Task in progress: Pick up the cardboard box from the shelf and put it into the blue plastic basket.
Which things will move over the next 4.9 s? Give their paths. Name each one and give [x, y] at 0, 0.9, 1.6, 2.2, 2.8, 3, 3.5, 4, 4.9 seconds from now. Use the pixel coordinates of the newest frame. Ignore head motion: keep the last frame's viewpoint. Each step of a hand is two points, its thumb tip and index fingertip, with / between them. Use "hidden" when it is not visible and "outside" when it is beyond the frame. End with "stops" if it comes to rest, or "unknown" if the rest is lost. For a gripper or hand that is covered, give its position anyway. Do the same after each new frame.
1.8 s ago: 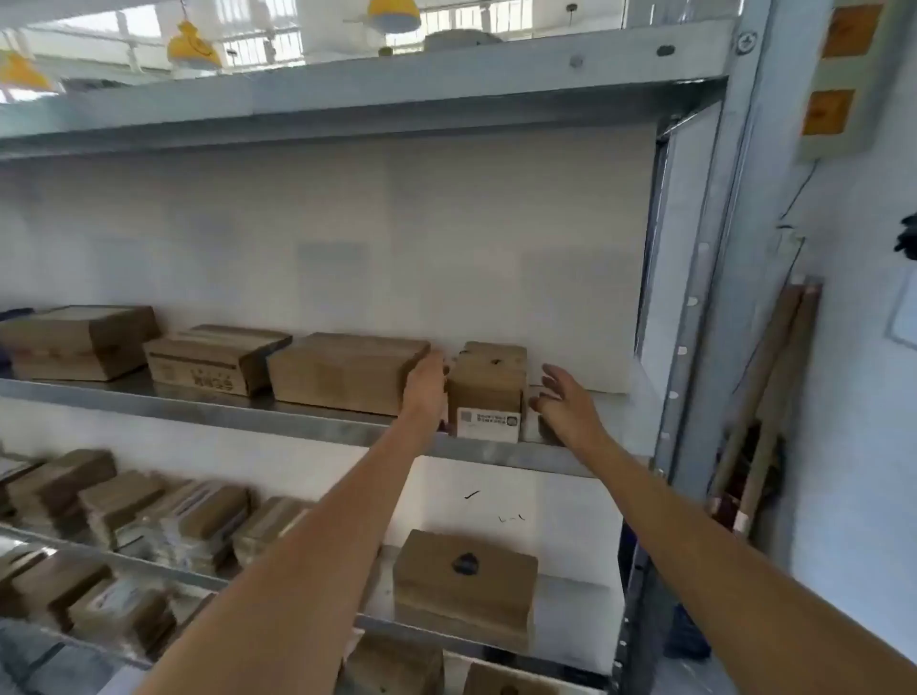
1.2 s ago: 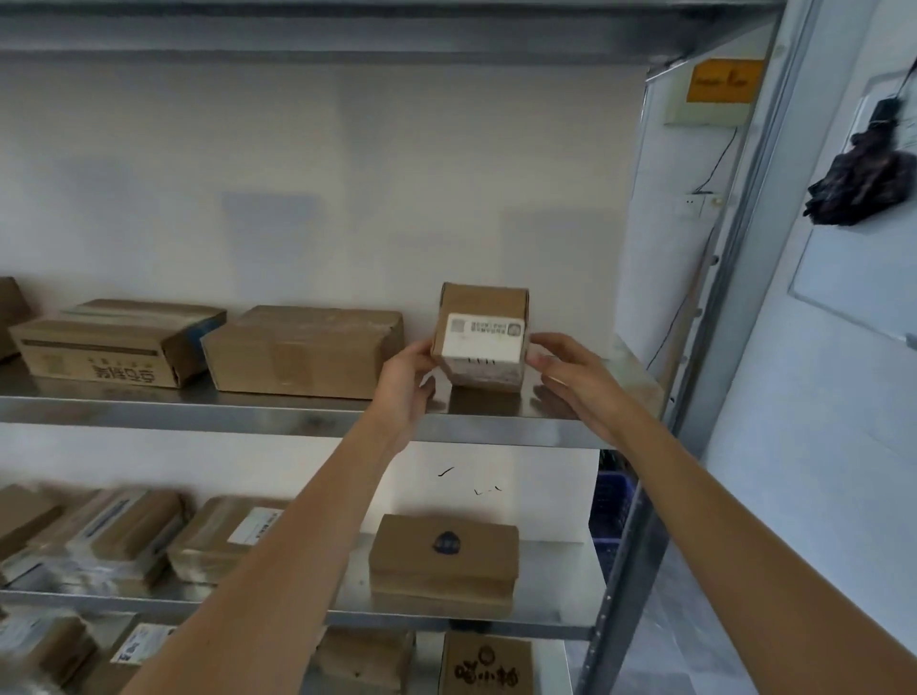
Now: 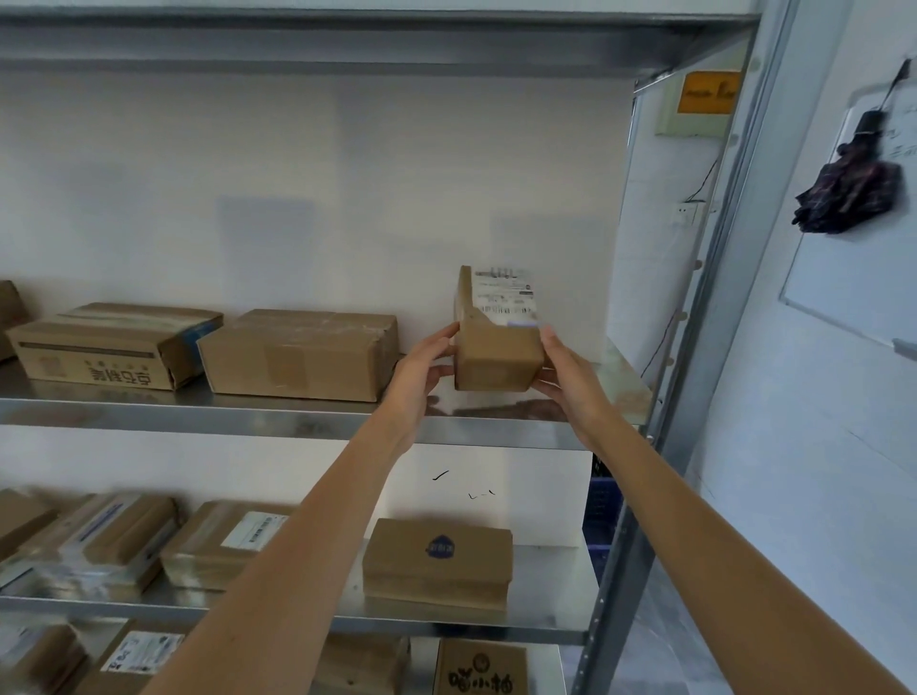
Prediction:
small cardboard box with white label: [497, 331] [494, 363] stops
brown cardboard box with handwritten note: [299, 355] [299, 355] [297, 353] [308, 315] [277, 255] [284, 261] [253, 272] [289, 310] outside
left hand: [446, 341]/[464, 328] [416, 353]/[434, 353] [207, 335]/[230, 343] [200, 309]/[235, 299] [196, 241]/[234, 237] [188, 238]/[236, 224] [158, 246]/[190, 220] [212, 285]/[244, 258] outside
right hand: [543, 326]/[523, 338] [534, 333]/[545, 334] [352, 315]/[372, 337] [398, 309]/[392, 319] [348, 295]/[338, 300] [331, 262]/[339, 275] [315, 272]/[310, 267] [340, 315]/[335, 301] outside

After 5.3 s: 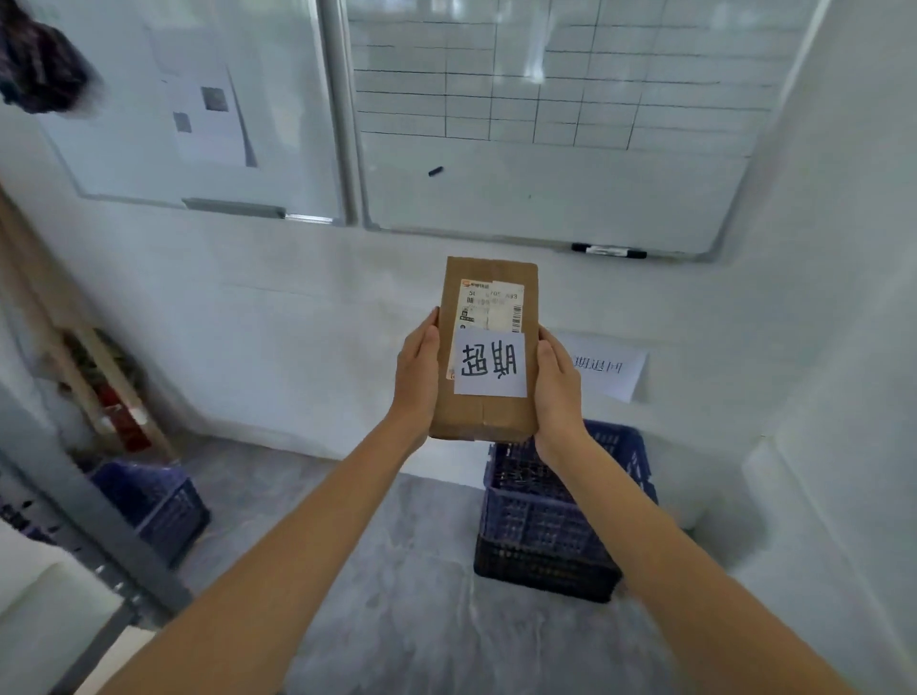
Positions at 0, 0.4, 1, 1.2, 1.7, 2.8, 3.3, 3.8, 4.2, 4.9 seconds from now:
brown cardboard box with handwritten note: [487, 350] [548, 350] [556, 418] [547, 446] [522, 496] [511, 502] [513, 500] [513, 500] [513, 500] hidden
left hand: [433, 326]/[448, 311] [507, 317]/[525, 312] [547, 369]/[556, 369] [542, 391]/[549, 395] [521, 447]/[516, 451] [515, 454]/[506, 455] [530, 413]/[523, 423] [468, 377]/[458, 374] [404, 402]/[388, 400] unknown
right hand: [544, 344]/[526, 327] [590, 341]/[577, 330] [597, 378]/[579, 379] [585, 402]/[569, 405] [554, 450]/[542, 458] [537, 456]/[532, 467] [537, 407]/[542, 415] [487, 361]/[488, 364] [426, 380]/[421, 375] outside

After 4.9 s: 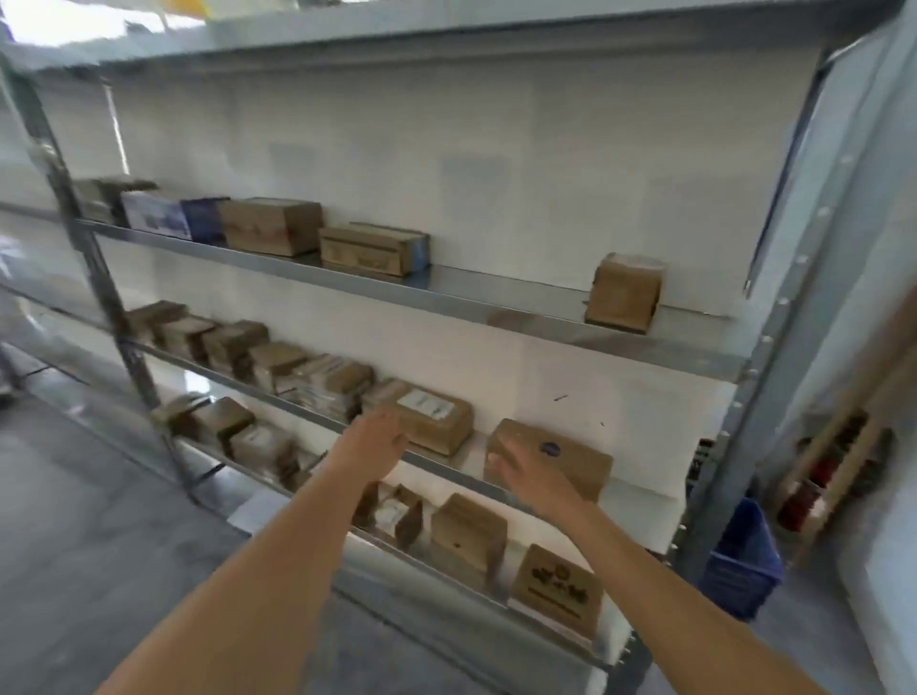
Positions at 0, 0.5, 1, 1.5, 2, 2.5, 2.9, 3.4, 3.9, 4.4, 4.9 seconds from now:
printed cardboard box with blue tape: [374, 249] [374, 249] [374, 249] [375, 250] [384, 237] [384, 239] [385, 239] [393, 243] [401, 264] [414, 266] [414, 266]
left hand: [402, 432]/[397, 429] [317, 317]/[309, 308] [325, 211]/[316, 214] [322, 214]/[339, 235] [309, 216]/[331, 223] [308, 217]/[334, 223] [308, 215]/[334, 223] [321, 224]/[335, 231] [328, 238]/[342, 236] [317, 236]/[327, 228] [201, 168]/[193, 148]
right hand: [493, 456]/[498, 441] [397, 276]/[408, 253] [411, 234]/[435, 242] [422, 249]/[407, 239] [421, 247]/[423, 238] [415, 242]/[417, 241] [415, 240]/[414, 238] [421, 232]/[413, 241] [426, 241]/[421, 253] [434, 244]/[437, 248] [279, 190]/[296, 195]

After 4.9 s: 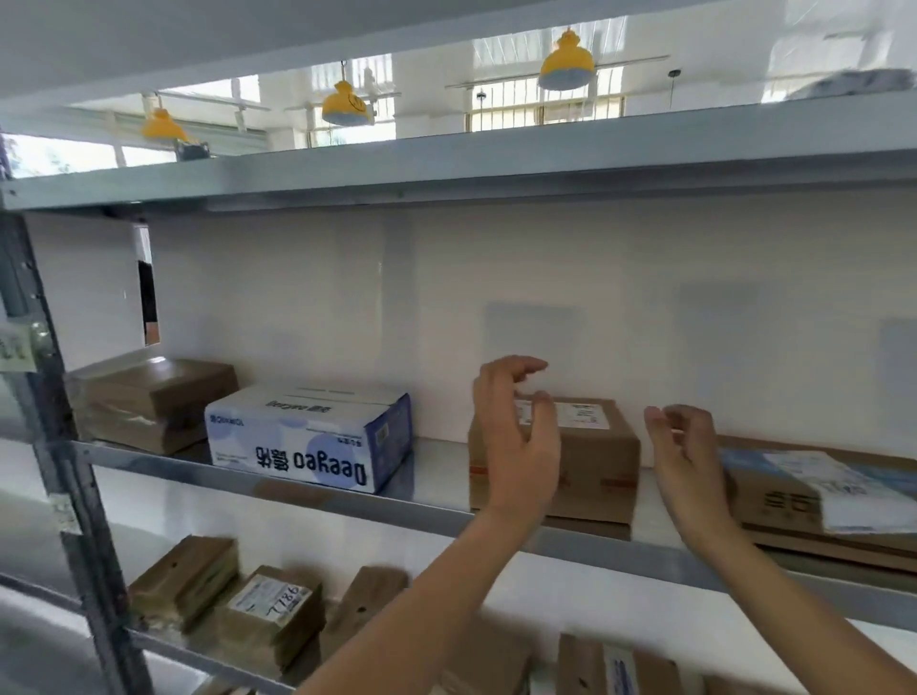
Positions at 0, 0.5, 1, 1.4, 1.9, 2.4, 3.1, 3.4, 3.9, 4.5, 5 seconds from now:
cardboard box with red-printed tape: [570, 461] [556, 456] [561, 453] [559, 452] [560, 440] [557, 434] [574, 455] [574, 455] [591, 463] [509, 463] [509, 463]
white and blue Deeyeo box: [309, 437] [309, 437] [309, 437] [309, 437] [309, 437] [309, 437] [309, 437] [309, 437] [309, 437] [316, 427] [313, 403]
left hand: [538, 395]/[547, 361] [460, 409]/[491, 425] [462, 423]/[484, 428] [458, 419]/[488, 430] [449, 415]/[481, 418] [447, 416]/[482, 420] [416, 396]/[428, 384] [266, 342]/[275, 327] [216, 385]/[220, 379] [193, 392]/[235, 402] [185, 382]/[229, 388]
right hand: [650, 409]/[657, 410] [635, 414]/[604, 436] [630, 422]/[606, 441] [627, 428]/[602, 446] [625, 429]/[604, 436] [622, 434]/[602, 437] [604, 387]/[622, 390] [465, 346]/[519, 332] [519, 470]/[541, 422] [366, 394]/[353, 413] [367, 380]/[372, 395]

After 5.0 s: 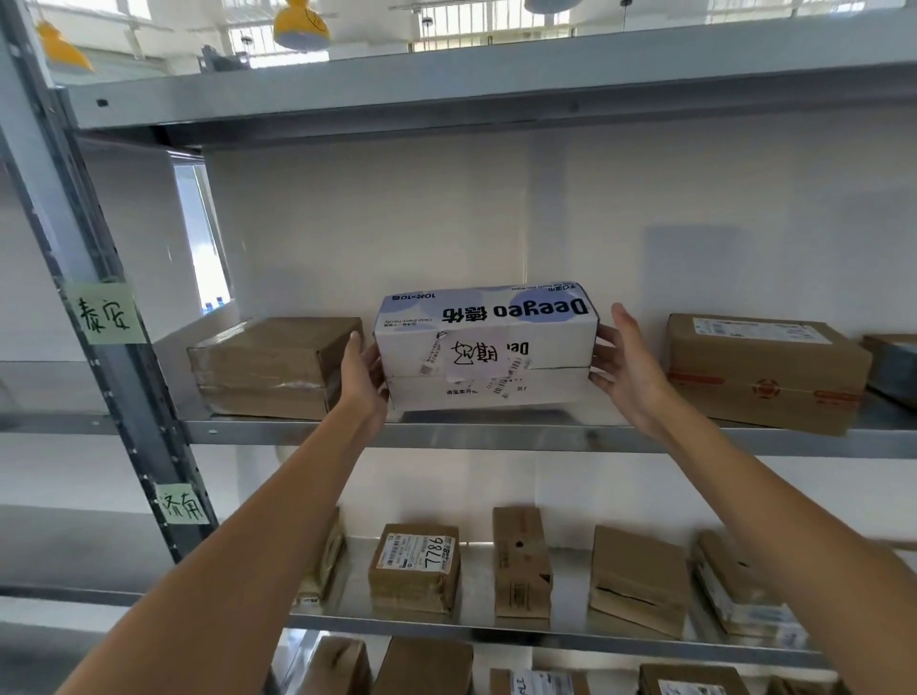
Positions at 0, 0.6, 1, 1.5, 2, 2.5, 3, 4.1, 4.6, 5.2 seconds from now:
white and blue Deeyeo box: [486, 347] [501, 359] [503, 369] [508, 412] [593, 513] outside outside hidden hidden hidden
left hand: [363, 335]/[394, 340] [383, 329]/[415, 345] [384, 325]/[418, 336] [386, 365]/[418, 382] [474, 449]/[513, 475] [897, 577]/[889, 610] outside unknown
right hand: [608, 308]/[578, 327] [598, 313]/[594, 319] [603, 318]/[590, 335] [616, 368]/[595, 380] [733, 484]/[696, 488] outside unknown

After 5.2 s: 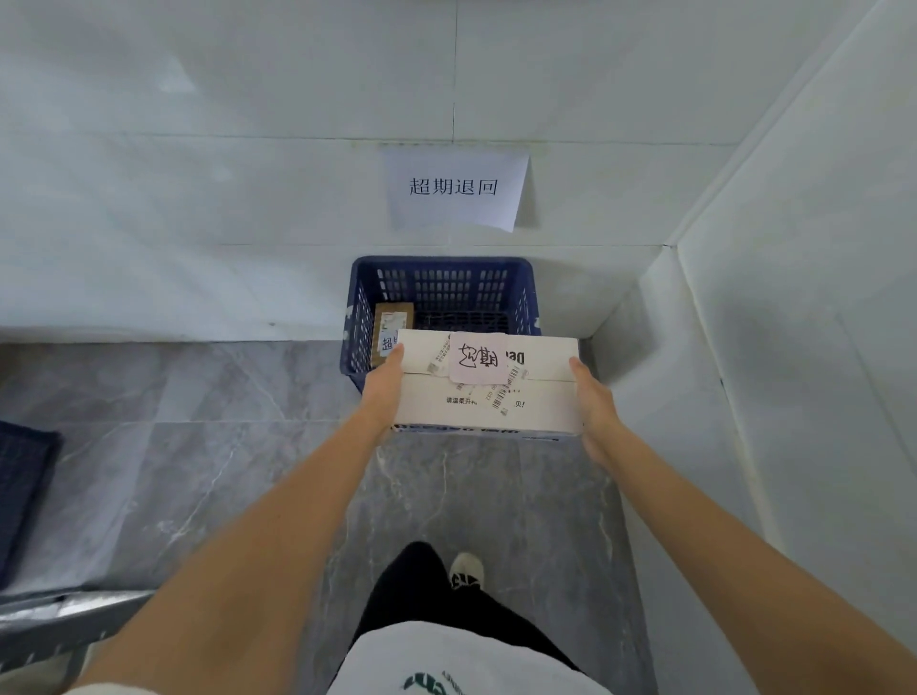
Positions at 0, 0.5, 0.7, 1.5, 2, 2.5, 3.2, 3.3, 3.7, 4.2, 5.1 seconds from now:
white and blue Deeyeo box: [487, 384] [473, 316] [469, 309] [474, 323] [460, 320] [456, 322] [452, 325] [452, 325] [452, 325] hidden hidden
left hand: [401, 346]/[410, 364] [410, 273]/[417, 296] [417, 264]/[418, 289] [442, 301]/[430, 306] [432, 306]/[425, 311] [424, 311]/[411, 310] [433, 256]/[415, 241] [423, 245]/[403, 234] [355, 231]/[328, 228] [234, 401]/[196, 432] outside
right hand: [569, 360]/[556, 372] [531, 290]/[531, 309] [520, 280]/[519, 297] [504, 303]/[505, 318] [497, 289]/[494, 315] [488, 292]/[487, 318] [468, 261]/[476, 251] [460, 252]/[466, 239] [382, 245]/[385, 228] [250, 380]/[231, 360] outside

